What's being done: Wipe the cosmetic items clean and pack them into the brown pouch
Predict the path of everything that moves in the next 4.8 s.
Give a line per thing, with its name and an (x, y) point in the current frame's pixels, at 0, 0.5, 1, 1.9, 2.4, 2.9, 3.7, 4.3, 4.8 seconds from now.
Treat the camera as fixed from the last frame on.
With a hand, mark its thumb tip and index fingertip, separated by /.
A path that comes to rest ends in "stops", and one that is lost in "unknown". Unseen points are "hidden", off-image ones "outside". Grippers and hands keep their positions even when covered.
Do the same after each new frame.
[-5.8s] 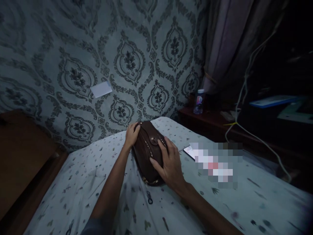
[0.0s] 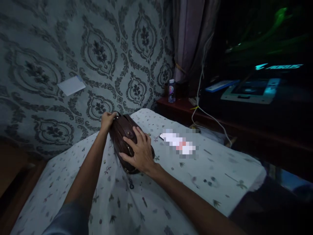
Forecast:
right hand: (121, 153)/(124, 138) (122, 152)/(124, 138) (121, 153)/(124, 138) (127, 146)/(129, 135) (126, 147)/(129, 132) (126, 146)/(128, 133) (127, 146)/(126, 136) stops

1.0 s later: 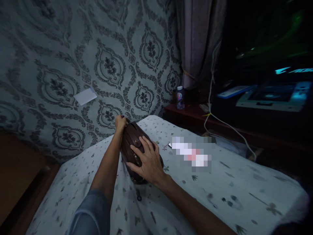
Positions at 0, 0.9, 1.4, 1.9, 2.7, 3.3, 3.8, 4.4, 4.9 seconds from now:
right hand: (128, 162)/(131, 146) (133, 155)/(136, 143) (132, 155)/(136, 140) (133, 154)/(135, 141) (133, 155)/(132, 144) (133, 155)/(133, 144) (134, 156)/(133, 145) (134, 156)/(134, 145) (135, 158)/(131, 149)

